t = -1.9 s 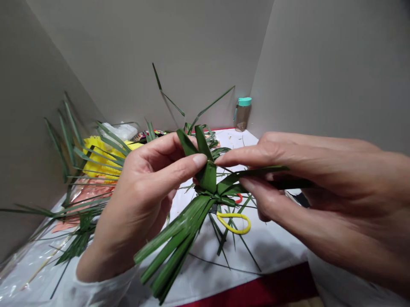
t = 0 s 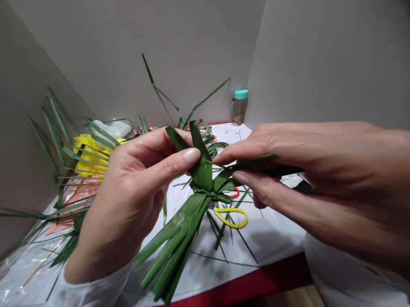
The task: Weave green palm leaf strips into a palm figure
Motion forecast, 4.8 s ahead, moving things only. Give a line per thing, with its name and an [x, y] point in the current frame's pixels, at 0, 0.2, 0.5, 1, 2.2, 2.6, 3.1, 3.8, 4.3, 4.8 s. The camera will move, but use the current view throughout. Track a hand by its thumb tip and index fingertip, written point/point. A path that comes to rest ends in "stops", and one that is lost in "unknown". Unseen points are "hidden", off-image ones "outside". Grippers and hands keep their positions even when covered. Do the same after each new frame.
woven green palm leaf figure: [205, 193] [209, 204] [212, 212] [212, 216] [211, 213] [211, 210] [213, 214] [208, 206] [210, 203] [208, 200]
left hand: [206, 148]/[219, 136] [208, 158]/[228, 160] [208, 155]/[221, 169] [211, 160]/[232, 163] [212, 160]/[233, 167] [211, 152]/[232, 166] [217, 153]/[223, 175] [219, 155]/[226, 159] [226, 172]/[213, 174] [220, 164]/[212, 170]
right hand: [236, 167]/[220, 168] [246, 177]/[224, 170] [255, 181]/[233, 184] [239, 184]/[221, 179] [242, 175]/[225, 180] [237, 176]/[219, 180] [245, 181]/[223, 184] [227, 177]/[226, 162] [225, 177]/[230, 152] [216, 175]/[227, 175]

